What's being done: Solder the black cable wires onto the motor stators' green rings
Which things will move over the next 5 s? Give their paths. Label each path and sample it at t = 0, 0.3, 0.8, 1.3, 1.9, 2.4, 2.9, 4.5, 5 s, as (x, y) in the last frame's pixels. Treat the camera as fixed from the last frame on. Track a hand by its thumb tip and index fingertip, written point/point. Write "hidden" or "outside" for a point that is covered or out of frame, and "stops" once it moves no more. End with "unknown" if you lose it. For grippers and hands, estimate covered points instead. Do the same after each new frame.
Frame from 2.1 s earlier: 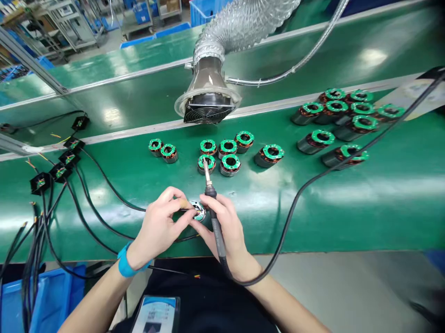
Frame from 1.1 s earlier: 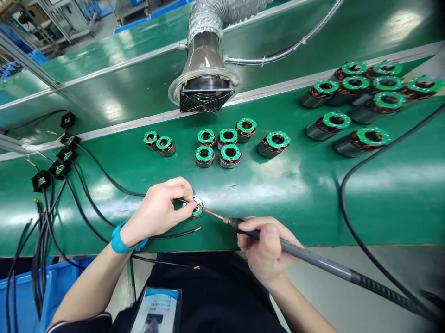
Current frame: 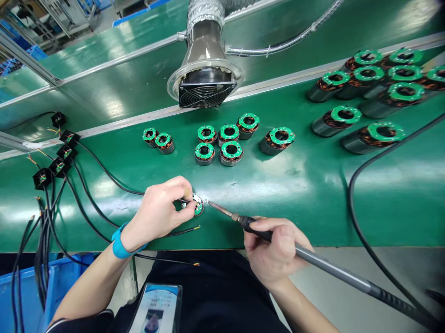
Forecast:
soldering iron: (299, 251) (255, 239) (219, 220) (266, 245) (275, 262) (287, 244) (285, 250) (232, 180) (205, 176)
small stator with green ring: (197, 205) (196, 206) (194, 205) (195, 204) (194, 205) (195, 205) (195, 205) (135, 144) (102, 131)
black cable with junction box: (108, 173) (106, 173) (105, 175) (108, 180) (108, 181) (108, 181) (110, 182) hidden (97, 164)
left hand: (190, 203)/(191, 208) (190, 203)/(192, 208) (192, 202)/(192, 207) (187, 207)/(196, 204) (190, 209)/(195, 206) (191, 208)/(196, 205) (189, 207)/(196, 203) (145, 148)/(138, 135) (122, 104)/(115, 98)
right hand: (276, 223)/(249, 227) (224, 219)/(221, 207) (195, 213)/(194, 189) (236, 219)/(230, 214) (249, 233)/(231, 234) (264, 217)/(238, 223) (261, 222)/(235, 226) (219, 180)/(215, 158) unknown

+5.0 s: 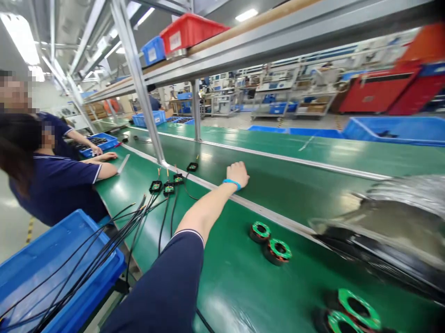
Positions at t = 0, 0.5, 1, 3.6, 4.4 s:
soldering iron: outside (322, 325) (258, 238) outside outside
small stator with green ring: (221, 186) (196, 157) stops
small stator with green ring: (260, 232) (260, 232) hidden (263, 321) outside
black cable with junction box: (195, 197) (226, 195) stops
black cable with junction box: (172, 222) (180, 280) (189, 267) (171, 252) (179, 231)
left hand: (252, 178)/(248, 171) (189, 301)/(195, 282) outside/(221, 306) outside (275, 329)/(268, 332)

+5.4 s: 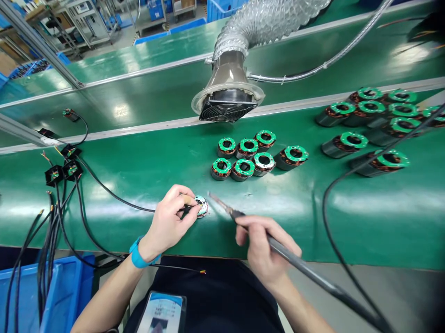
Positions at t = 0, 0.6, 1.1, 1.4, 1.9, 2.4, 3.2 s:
soldering iron: (278, 248) (288, 245) (291, 244) (295, 244) (287, 241) (286, 237) (281, 242)
right hand: (247, 220)/(235, 222) (260, 220)/(241, 227) (263, 219)/(244, 227) (269, 220)/(248, 226) (259, 216)/(240, 224) (259, 213)/(240, 223) (248, 217)/(234, 224)

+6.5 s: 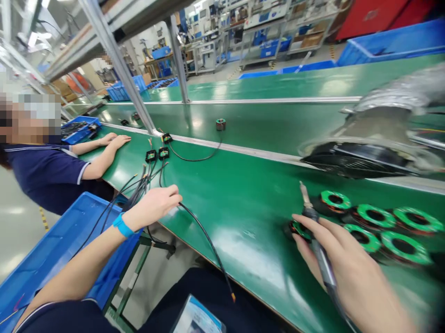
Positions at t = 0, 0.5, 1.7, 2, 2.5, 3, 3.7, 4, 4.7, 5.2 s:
soldering iron: (320, 252) (355, 279) (344, 265) (340, 279) (330, 273) (305, 266) outside outside outside outside
small stator with green ring: (300, 231) (328, 248) (329, 245) (320, 244) (305, 243) (291, 247) (291, 246) (292, 245) (293, 245) (297, 247)
black cable with junction box: (182, 205) (222, 200) (241, 183) (233, 185) (223, 193) (228, 196) (247, 199) (254, 200) (263, 201) (273, 202)
left hand: (177, 204)/(173, 206) (267, 280)/(261, 279) (293, 245)/(277, 248) (294, 239)/(281, 242) (281, 228)/(280, 232) (279, 232)/(273, 236) (279, 244)/(278, 247) (280, 244)/(280, 247) (281, 244)/(278, 247) (289, 243)/(280, 250)
right hand: (296, 235)/(291, 215) (318, 252)/(321, 232) (297, 238)/(312, 231) (300, 241)/(320, 241) (288, 247)/(317, 237) (262, 250)/(295, 231) (386, 321)/(351, 304) (394, 330)/(345, 313) outside/(361, 314) (411, 322)/(353, 305)

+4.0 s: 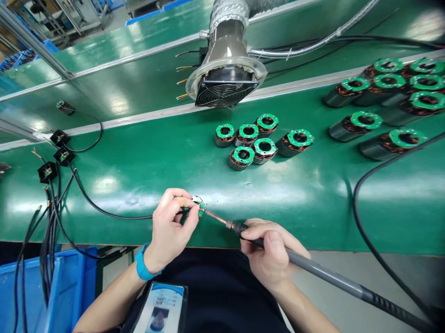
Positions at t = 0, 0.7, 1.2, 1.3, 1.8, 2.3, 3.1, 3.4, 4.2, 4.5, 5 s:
soldering iron: (292, 257) (297, 247) (297, 241) (298, 242) (298, 241) (296, 239) (294, 225) (308, 230) (303, 231) (298, 231) (294, 225)
right hand: (265, 228)/(242, 235) (274, 221)/(250, 229) (270, 215)/(245, 225) (269, 215)/(244, 225) (268, 215)/(243, 225) (266, 213)/(241, 225) (261, 201)/(242, 219) (276, 204)/(257, 218) (271, 207)/(253, 219) (265, 207)/(247, 219) (262, 203)/(243, 218)

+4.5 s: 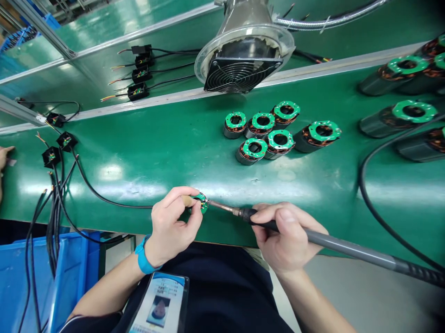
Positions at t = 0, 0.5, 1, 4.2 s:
soldering iron: (309, 236) (306, 229) (317, 241) hidden
small stator with green ring: (200, 203) (199, 203) (200, 202) (152, 91)
black cable with junction box: (102, 198) (103, 195) (103, 197) (102, 100)
left hand: (197, 204)/(201, 210) (197, 203)/(200, 211) (196, 203)/(197, 213) (137, 93)/(136, 76)
right hand: (274, 207)/(251, 218) (270, 202)/(248, 216) (285, 209)/(259, 218) unknown

